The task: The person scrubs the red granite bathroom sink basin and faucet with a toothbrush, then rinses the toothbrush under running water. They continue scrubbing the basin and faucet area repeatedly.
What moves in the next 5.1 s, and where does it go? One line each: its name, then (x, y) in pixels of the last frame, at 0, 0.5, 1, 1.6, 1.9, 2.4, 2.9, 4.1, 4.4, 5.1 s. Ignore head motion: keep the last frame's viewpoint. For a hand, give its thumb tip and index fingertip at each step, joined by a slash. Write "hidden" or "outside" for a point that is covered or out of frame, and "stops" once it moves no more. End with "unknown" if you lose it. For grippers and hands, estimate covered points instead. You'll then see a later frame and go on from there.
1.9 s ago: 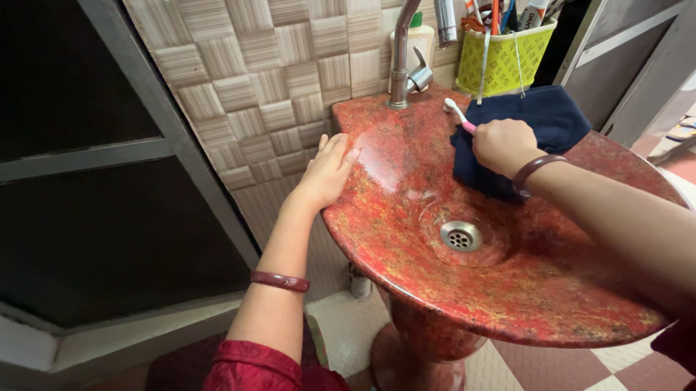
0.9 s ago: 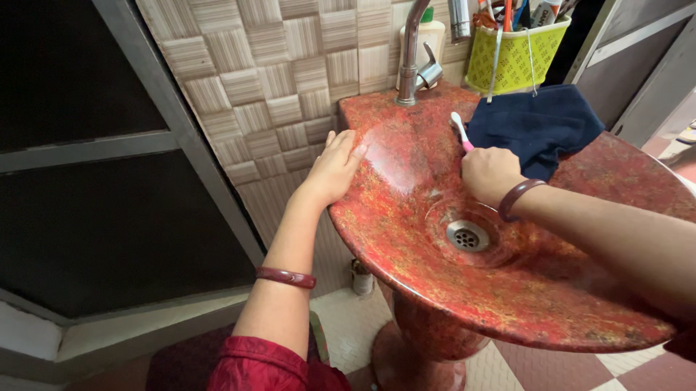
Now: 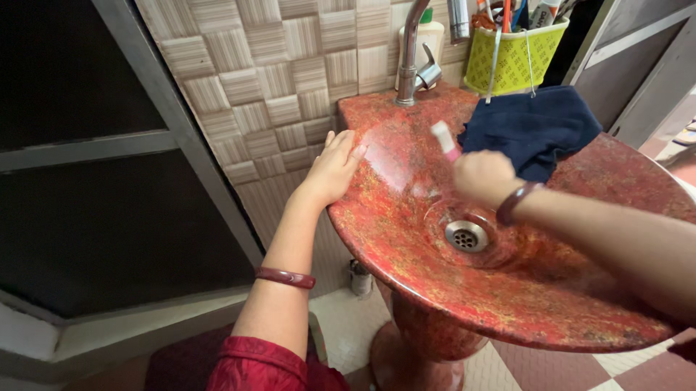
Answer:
pink and white toothbrush: (451, 153) (448, 146) (445, 148) (397, 175) (470, 129) (475, 127) (475, 129) (398, 167) (472, 125) (430, 156)
right hand: (457, 174)/(467, 175) (457, 168)/(467, 170) (462, 167)/(470, 172) (417, 191)/(426, 189) (474, 145)/(483, 152) (478, 147)/(491, 157) (474, 144)/(492, 154) (417, 179)/(421, 173) (476, 131)/(493, 140) (442, 171)/(455, 177)

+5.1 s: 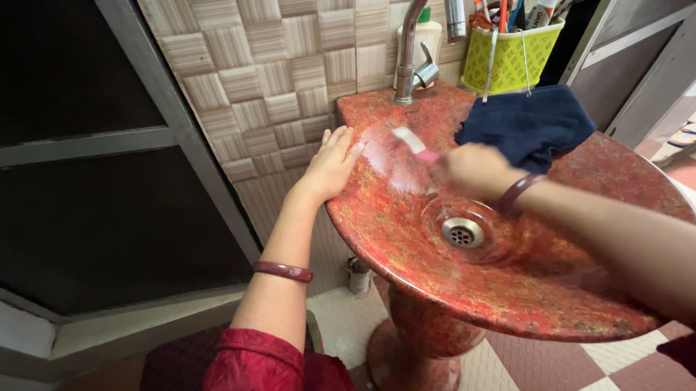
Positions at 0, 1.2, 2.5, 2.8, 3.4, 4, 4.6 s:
pink and white toothbrush: (426, 155) (416, 141) (410, 123) (374, 123) (399, 103) (392, 119) (408, 135)
right hand: (438, 171)/(451, 176) (435, 156)/(449, 162) (431, 130)/(442, 132) (398, 123)/(407, 126) (396, 108)/(413, 119) (409, 126)/(417, 125) (422, 146)/(431, 144)

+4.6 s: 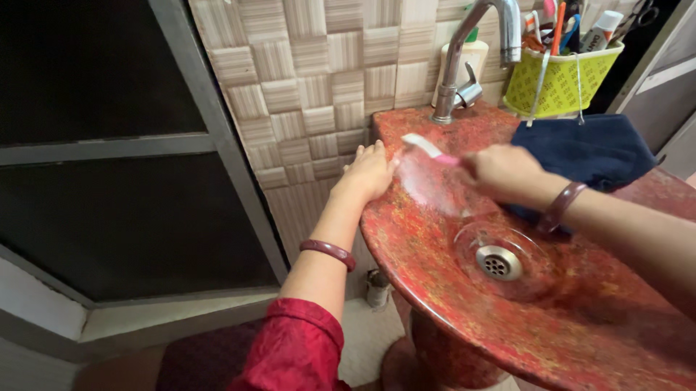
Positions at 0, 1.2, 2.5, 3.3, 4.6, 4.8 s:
pink and white toothbrush: (445, 159) (509, 149) (420, 190) (490, 159) (414, 187) (501, 150)
right hand: (460, 171)/(469, 169) (507, 158)/(523, 172) (440, 210)/(451, 210) (498, 176)/(506, 183) (439, 209)/(445, 203) (501, 162)/(514, 170)

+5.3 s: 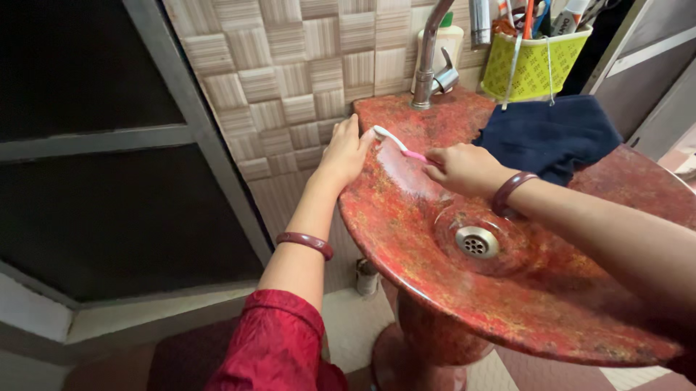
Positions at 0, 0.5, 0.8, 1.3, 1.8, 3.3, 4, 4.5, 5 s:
pink and white toothbrush: (413, 154) (391, 171) (382, 182) (415, 173) (418, 189) (531, 294) (682, 306) outside (660, 263)
left hand: (369, 133)/(352, 116) (349, 160)/(333, 140) (344, 162)/(315, 140) (326, 130)/(322, 120) (364, 146)/(341, 130) (446, 220)/(429, 196) (500, 269)/(486, 227) (543, 268)/(520, 231) (557, 178)/(536, 169)
right hand: (423, 173)/(430, 166) (418, 184)/(414, 175) (413, 192)/(408, 185) (442, 174)/(438, 169) (429, 199)/(431, 193) (560, 317)/(558, 306) (678, 326)/outside outside outside

